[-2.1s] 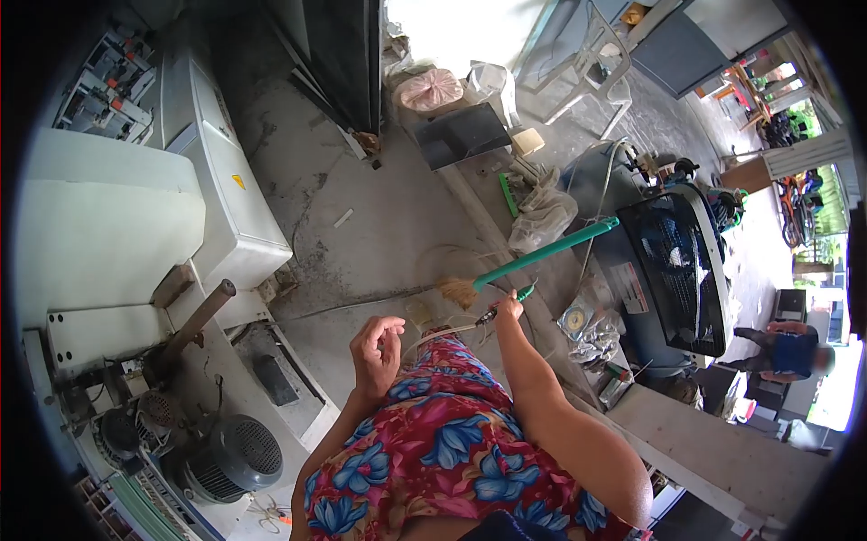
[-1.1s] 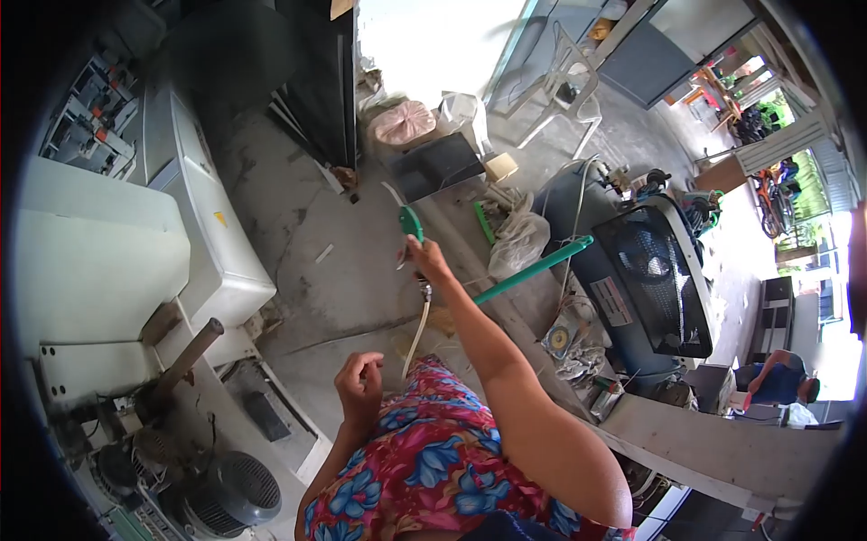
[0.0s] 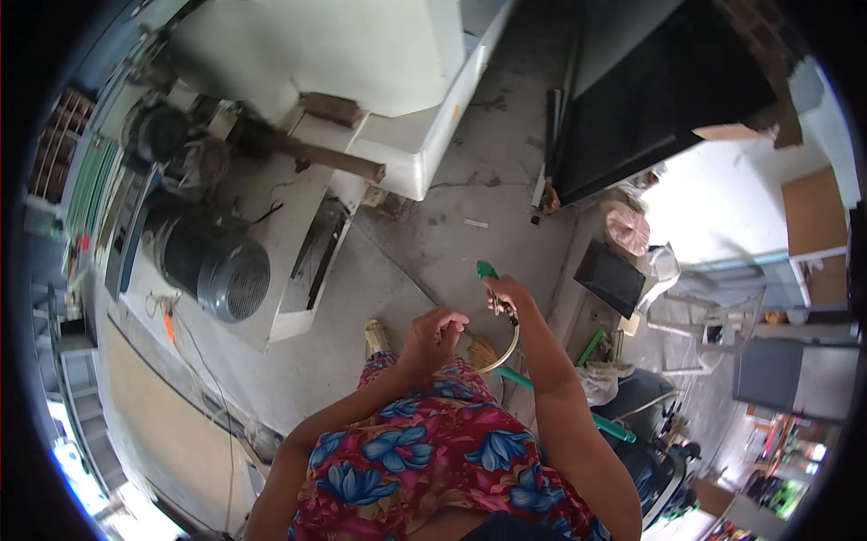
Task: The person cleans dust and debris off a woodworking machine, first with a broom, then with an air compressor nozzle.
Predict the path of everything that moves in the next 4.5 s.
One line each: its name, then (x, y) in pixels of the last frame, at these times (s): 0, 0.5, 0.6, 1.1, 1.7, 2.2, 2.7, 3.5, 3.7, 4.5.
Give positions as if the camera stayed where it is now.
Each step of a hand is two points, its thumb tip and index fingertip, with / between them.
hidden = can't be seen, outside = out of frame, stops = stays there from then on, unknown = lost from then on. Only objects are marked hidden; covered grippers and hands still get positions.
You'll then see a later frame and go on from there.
green air blow gun with hose: (488, 273) (482, 259) (471, 272) (407, 248) (347, 287) (326, 322) (252, 371) (209, 373) (177, 367) (126, 328)
left hand: (456, 322)/(462, 321) (412, 333)/(419, 328) (407, 335)/(413, 328) (379, 333)/(385, 328) (310, 352)/(312, 344) (286, 368)/(285, 361) (239, 410)/(235, 405) (198, 453)/(197, 449) (192, 446)/(192, 443) (144, 367)/(140, 360)
right hand: (486, 280)/(490, 296) (476, 266)/(473, 280) (468, 275)/(467, 289) (405, 258)/(406, 273) (340, 304)/(349, 311) (330, 332)/(334, 325) (260, 383)/(264, 375) (212, 384)/(219, 379) (179, 376)/(186, 372) (127, 338)/(134, 334)

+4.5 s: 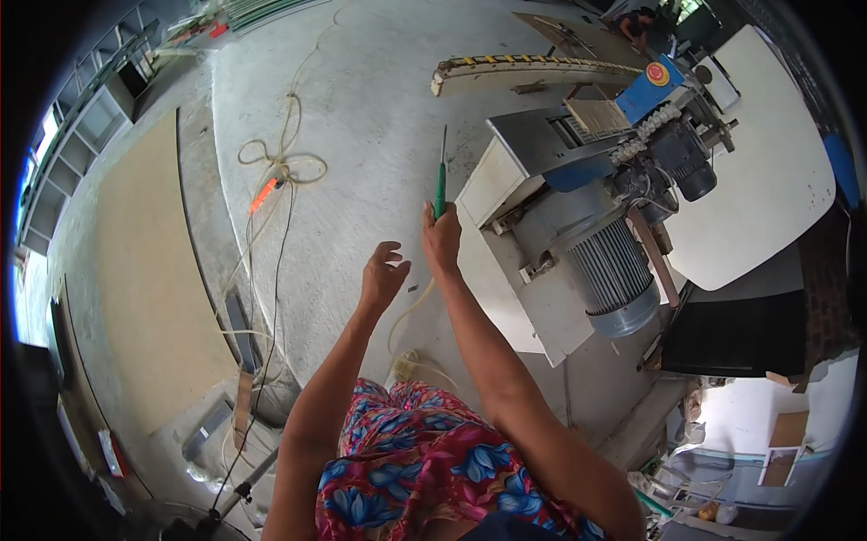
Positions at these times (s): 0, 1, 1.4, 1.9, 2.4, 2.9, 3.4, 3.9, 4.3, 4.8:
green air blow gun with hose: (440, 192) (730, 119) (655, 77) (597, 229) (491, 334) (515, 419) (586, 458) (630, 450) (648, 427) (677, 389)
left hand: (406, 263)/(397, 245) (682, 171)/(678, 138) (658, 154)/(636, 125) (619, 245)/(611, 223) (459, 394)/(457, 360) (463, 423)/(498, 401) (547, 476)/(555, 455) (593, 468)/(599, 449) (615, 451)/(620, 431) (660, 407)/(661, 391)
right hand: (428, 203)/(437, 211) (712, 110)/(699, 126) (638, 78)/(634, 111) (586, 189)/(608, 186) (480, 332)/(471, 347) (513, 411)/(498, 405) (584, 456)/(571, 456) (624, 446)/(612, 449) (646, 426)/(634, 429) (675, 385)/(667, 388)

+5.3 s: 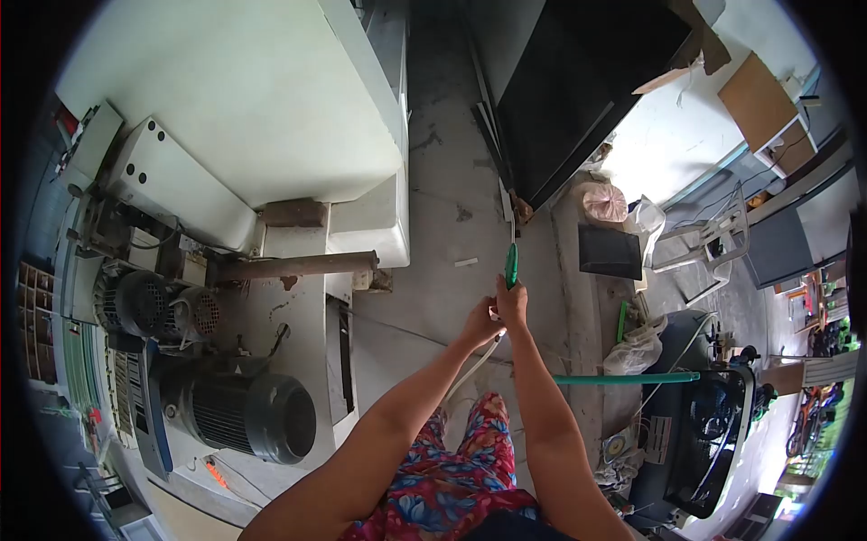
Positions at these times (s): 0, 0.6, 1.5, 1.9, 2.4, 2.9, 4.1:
green air blow gun with hose: (512, 266) (528, 156) (503, 105) (515, 101) (528, 99) (480, 119) (510, 51)
left hand: (508, 322)/(497, 300) (535, 205)/(524, 194) (518, 138)/(502, 132) (533, 137)/(524, 134) (539, 128)/(528, 127) (523, 140)/(496, 137) (530, 91)/(509, 78)
right hand: (498, 276)/(501, 286) (519, 162)/(522, 175) (497, 109)/(501, 119) (508, 107)/(515, 120) (519, 109)/(523, 120) (488, 121)/(491, 125) (507, 53)/(510, 64)

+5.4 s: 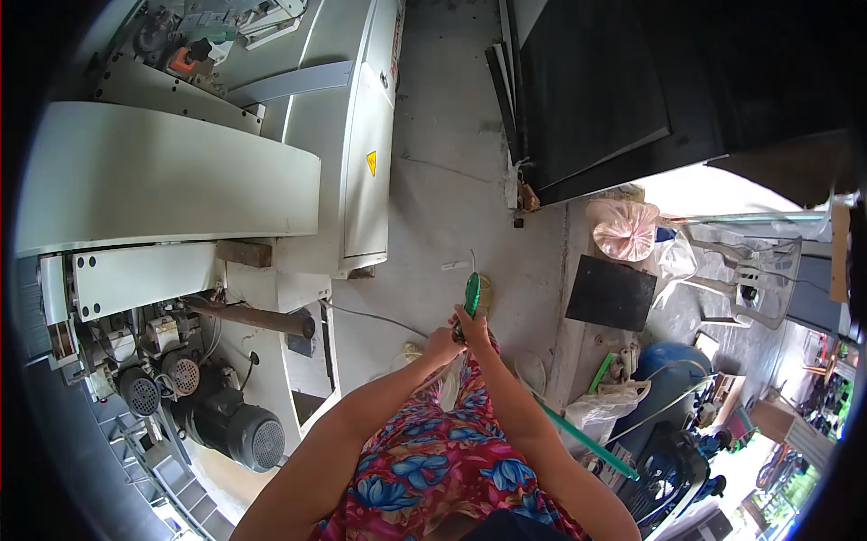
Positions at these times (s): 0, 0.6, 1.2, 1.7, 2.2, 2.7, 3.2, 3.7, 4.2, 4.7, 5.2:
green air blow gun with hose: (471, 296) (507, 308) (527, 281) (533, 229) (528, 219) (526, 166) (527, 81) (532, 44) (533, 66) (501, 80) (459, 66)
left hand: (468, 346)/(458, 348) (483, 355)/(477, 353) (506, 333)/(498, 333) (524, 284)/(522, 291) (526, 267)/(527, 277) (531, 221)/(532, 230) (536, 147)/(535, 159) (536, 120)/(534, 134) (541, 143)/(539, 155) (517, 145)/(518, 159) (487, 147)/(484, 155)
right hand: (456, 306)/(455, 313) (490, 317)/(485, 323) (510, 287)/(506, 296) (517, 235)/(524, 249) (516, 236)/(523, 249) (516, 190)/(522, 198) (516, 114)/(519, 119) (517, 74)/(525, 84) (515, 95)/(522, 102) (485, 106)/(494, 111) (452, 105)/(456, 95)

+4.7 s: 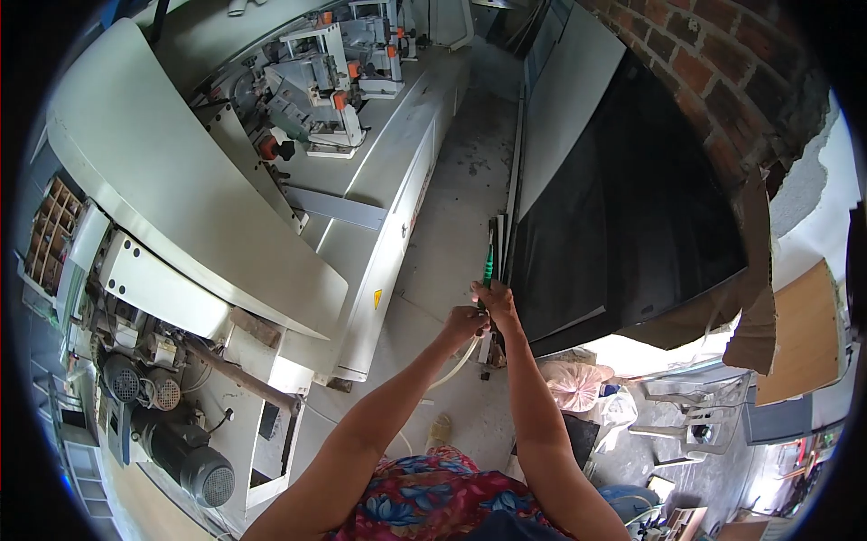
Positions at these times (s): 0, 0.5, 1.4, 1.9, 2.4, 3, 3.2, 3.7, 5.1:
green air blow gun with hose: (488, 269) (464, 255) outside outside (577, 122) (633, 185) (623, 266) (420, 350) (300, 450)
left hand: (488, 315)/(487, 324) (469, 313)/(466, 318) (299, 112)/(304, 103) (436, 54)/(437, 23) (513, 184)/(511, 179) (569, 242)/(573, 232) (553, 297)/(551, 291) (442, 399)/(436, 399) (338, 465)/(344, 468)
right hand: (474, 286)/(479, 289) (453, 281)/(457, 274) (260, 36)/(281, 28) outside (536, 127)/(559, 129) (599, 188)/(616, 193) (589, 253)/(605, 258) (410, 374)/(418, 363) (313, 470)/(317, 455)

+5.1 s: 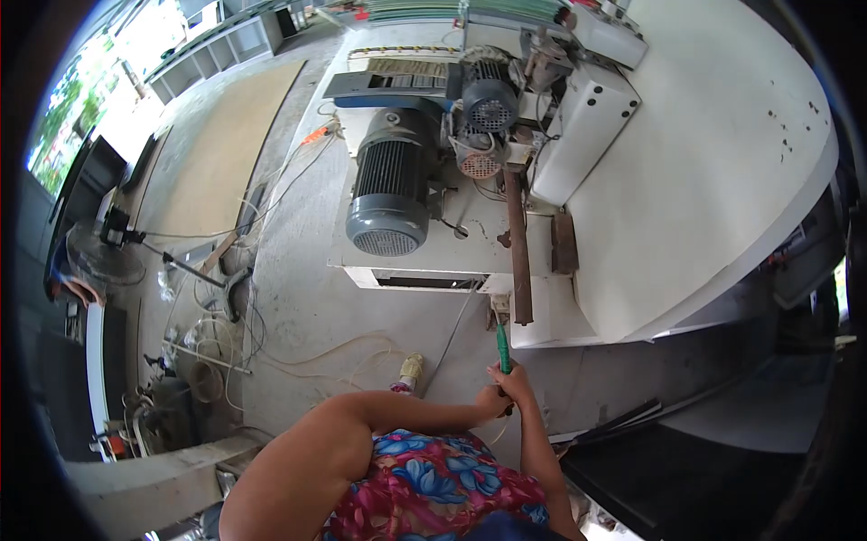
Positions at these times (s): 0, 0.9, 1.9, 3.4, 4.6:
green air blow gun with hose: (504, 350) (506, 362) (422, 330) (254, 278) (276, 175)
left hand: (513, 397)/(510, 403) (519, 406)/(512, 407) (445, 368)/(443, 355) (270, 298)/(275, 300) (276, 192)/(279, 197)
right hand: (489, 371)/(498, 365) (495, 390)/(513, 368) (417, 357)/(419, 324) (255, 297)/(270, 278) (268, 188)/(284, 181)

